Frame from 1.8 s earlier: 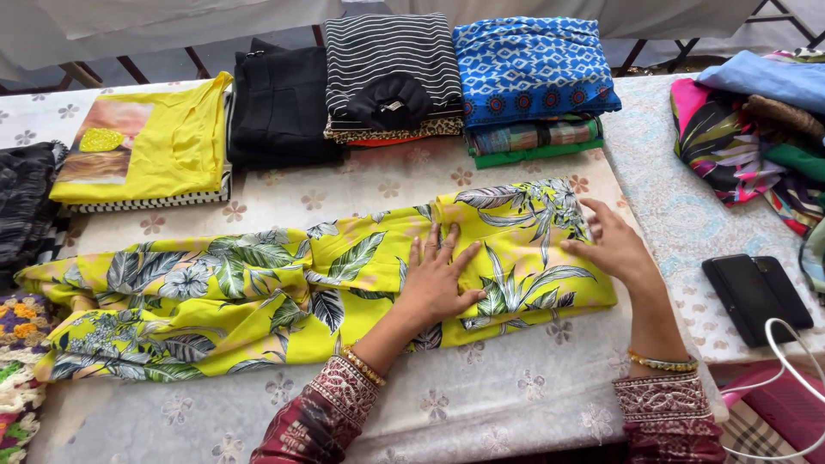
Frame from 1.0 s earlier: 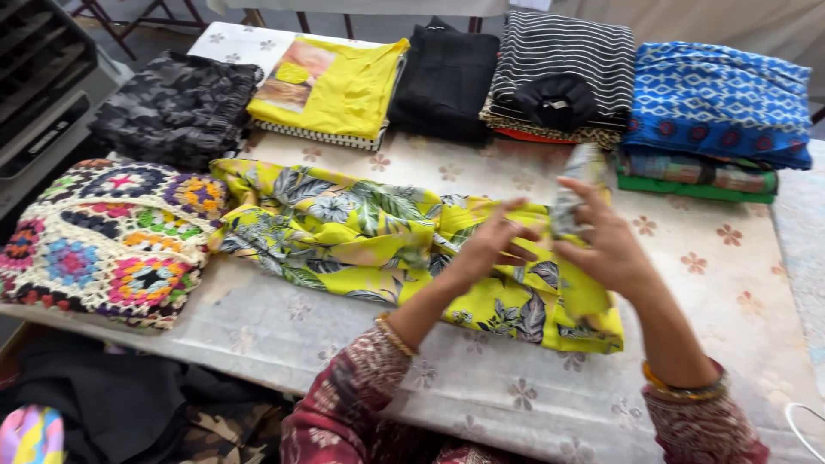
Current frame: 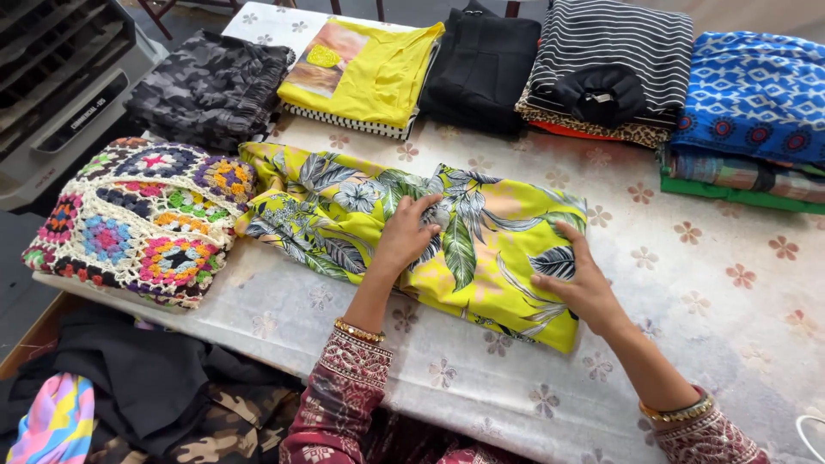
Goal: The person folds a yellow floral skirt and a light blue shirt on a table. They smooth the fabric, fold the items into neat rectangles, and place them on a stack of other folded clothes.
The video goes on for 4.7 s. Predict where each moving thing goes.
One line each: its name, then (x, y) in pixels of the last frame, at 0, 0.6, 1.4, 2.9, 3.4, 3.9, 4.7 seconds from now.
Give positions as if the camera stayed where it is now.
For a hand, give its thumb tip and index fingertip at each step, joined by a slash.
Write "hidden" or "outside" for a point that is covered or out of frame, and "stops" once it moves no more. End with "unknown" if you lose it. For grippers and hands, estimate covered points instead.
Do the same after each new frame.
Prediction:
yellow floral skirt: (432, 245) (555, 282) (533, 281) (431, 251) (408, 257) (450, 223) (613, 213)
left hand: (441, 230)/(440, 196) (571, 317)/(584, 263) (562, 298)/(585, 266) (337, 285)/(330, 246) (317, 274)/(278, 240) (376, 247)/(380, 233) (524, 241)/(548, 241)
right hand: (538, 277)/(566, 222) (745, 314)/(765, 272) (745, 308)/(796, 271) (349, 224)/(339, 176) (356, 209)/(343, 160) (466, 181)/(449, 100) (677, 300)/(683, 290)

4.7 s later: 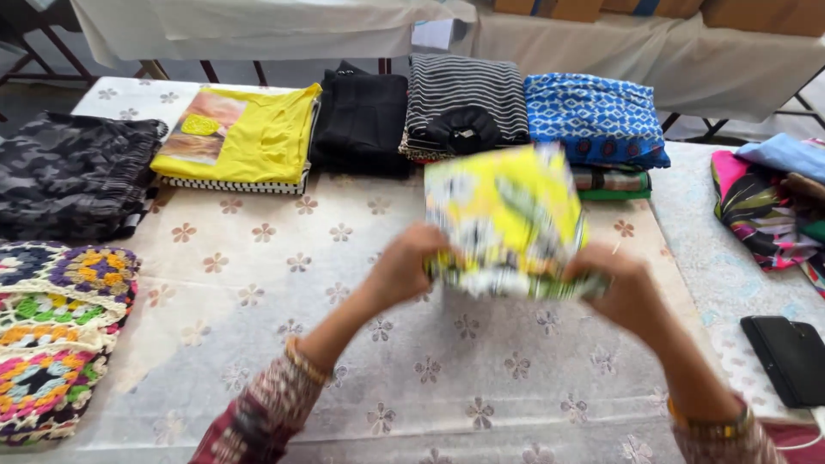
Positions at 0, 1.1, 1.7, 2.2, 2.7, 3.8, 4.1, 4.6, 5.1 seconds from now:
yellow floral skirt: (505, 222) (504, 279) (506, 277) (506, 278) (505, 281) (509, 286) stops
left hand: (436, 262)/(457, 258) (449, 294)/(448, 285) (444, 278)/(451, 273) (455, 297)/(442, 307) (440, 319)/(429, 329) (502, 246)/(500, 212) (501, 290)/(512, 252) (454, 396)/(476, 359) (448, 308)/(439, 288)
right hand: (568, 285)/(570, 276) (566, 303)/(575, 275) (567, 308)/(568, 279) (577, 313)/(581, 275) (571, 337)/(567, 310) (505, 256)/(516, 216) (516, 278)/(526, 233) (551, 394)/(544, 343) (559, 331)/(564, 295)

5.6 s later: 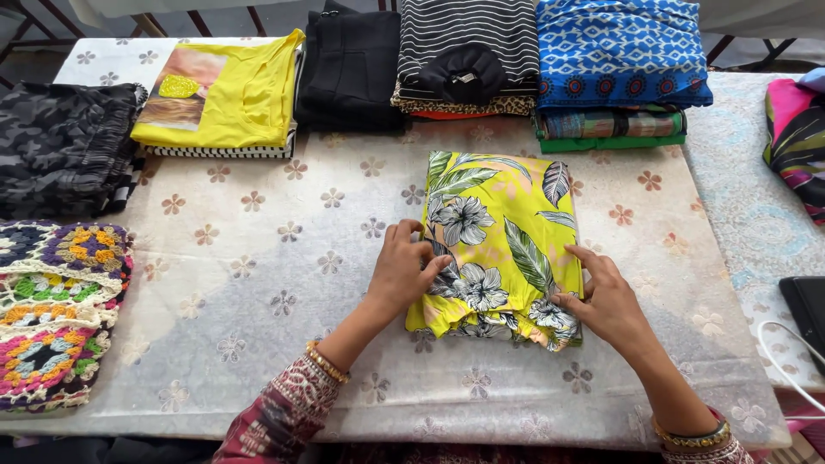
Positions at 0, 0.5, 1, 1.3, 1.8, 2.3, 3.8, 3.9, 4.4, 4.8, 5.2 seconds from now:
yellow floral skirt: (499, 247) (498, 249) (500, 248) (501, 261) (493, 115) outside outside stops
left hand: (447, 263)/(428, 264) (441, 273)/(446, 217) (440, 276)/(451, 229) (444, 283)/(460, 229) (441, 153)/(470, 84) (419, 12)/outside (410, 91)/(420, 58) (411, 90)/(420, 60) (408, 77)/(416, 58) (409, 75)/(415, 59) (411, 64)/(418, 54)
right hand: (553, 301)/(568, 251) (551, 298)/(563, 249) (560, 291)/(569, 224) (562, 301)/(555, 221) (552, 170)/(550, 74) (539, 11)/outside (498, 108)/(496, 61) (494, 110)/(490, 65) (515, 88)/(521, 48) (515, 81)/(510, 54) (524, 67)/(514, 45)

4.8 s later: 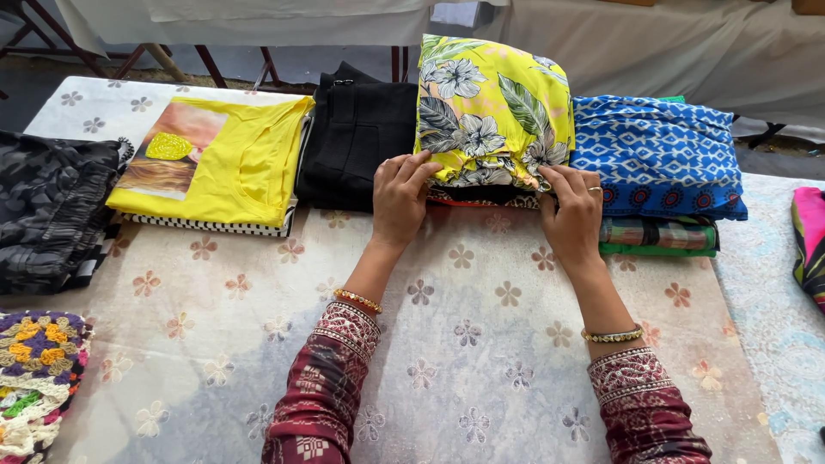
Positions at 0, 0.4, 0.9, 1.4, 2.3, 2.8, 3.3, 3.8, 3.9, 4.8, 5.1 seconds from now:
yellow floral skirt: (495, 113) (498, 115) (501, 106) (495, 310) (312, 358) (212, 306) (225, 298) (198, 299) stops
left hand: (428, 178)/(436, 163) (432, 170)/(440, 161) (461, 176)/(458, 164) (429, 237)/(461, 223) (226, 352)/(236, 297) (134, 278)/(131, 250) (165, 287)/(142, 258) (479, 346)/(496, 294) (544, 351)/(551, 297) (554, 324)/(560, 286) (556, 328)/(562, 290)
right hand: (545, 195)/(542, 168) (557, 183)/(548, 160) (494, 137)/(476, 120) (565, 418)/(559, 393) (417, 416)/(377, 420) (303, 354)/(272, 365) (378, 372)/(343, 347) (620, 341)/(626, 303) (624, 334)/(636, 300) outside outside

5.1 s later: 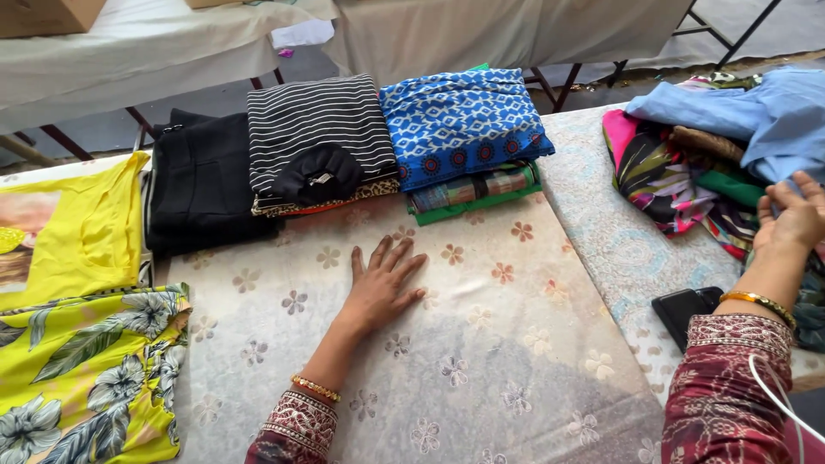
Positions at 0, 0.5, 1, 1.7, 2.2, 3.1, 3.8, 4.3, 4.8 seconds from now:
light blue shirt: (767, 116) (621, 157) (514, 250) (507, 246) (451, 292) (330, 326) (369, 356) (407, 316) (416, 316)
left hand: (423, 291)/(422, 256) (414, 278)/(414, 250) (399, 284)/(398, 240) (359, 279)/(366, 276) (302, 388)/(316, 333) (5, 288)/(35, 264) (164, 348)/(167, 328) (127, 327)/(115, 314) (130, 289)/(120, 283)
right hand: (777, 184)/(799, 172) (559, 213)/(566, 215) (398, 361)/(384, 342) (549, 259)/(545, 227) (553, 266)/(539, 254) (456, 339)/(445, 330) (532, 250)/(526, 246) unknown

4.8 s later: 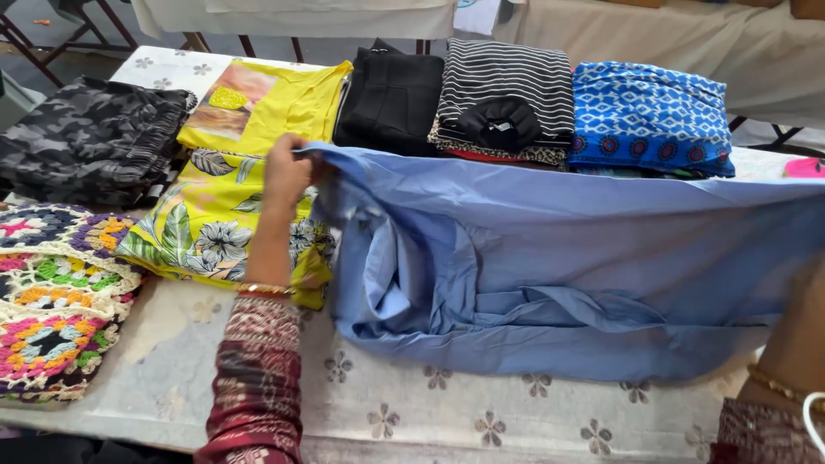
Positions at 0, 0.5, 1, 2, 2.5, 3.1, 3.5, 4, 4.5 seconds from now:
light blue shirt: (541, 264) (548, 251) (543, 250) (530, 259) (522, 259) (527, 271) (520, 262) (502, 259) (512, 267)
left hand: (321, 153)/(315, 146) (398, 220)/(413, 187) (328, 261)/(333, 246) (357, 336)/(370, 281) (240, 303)/(253, 297) (349, 223)/(337, 215) (313, 232)/(292, 195) (298, 255)/(319, 235) (395, 372)/(425, 334)
right hand: (801, 168)/(798, 177) (548, 317)/(537, 286) (551, 373)/(532, 330) unknown

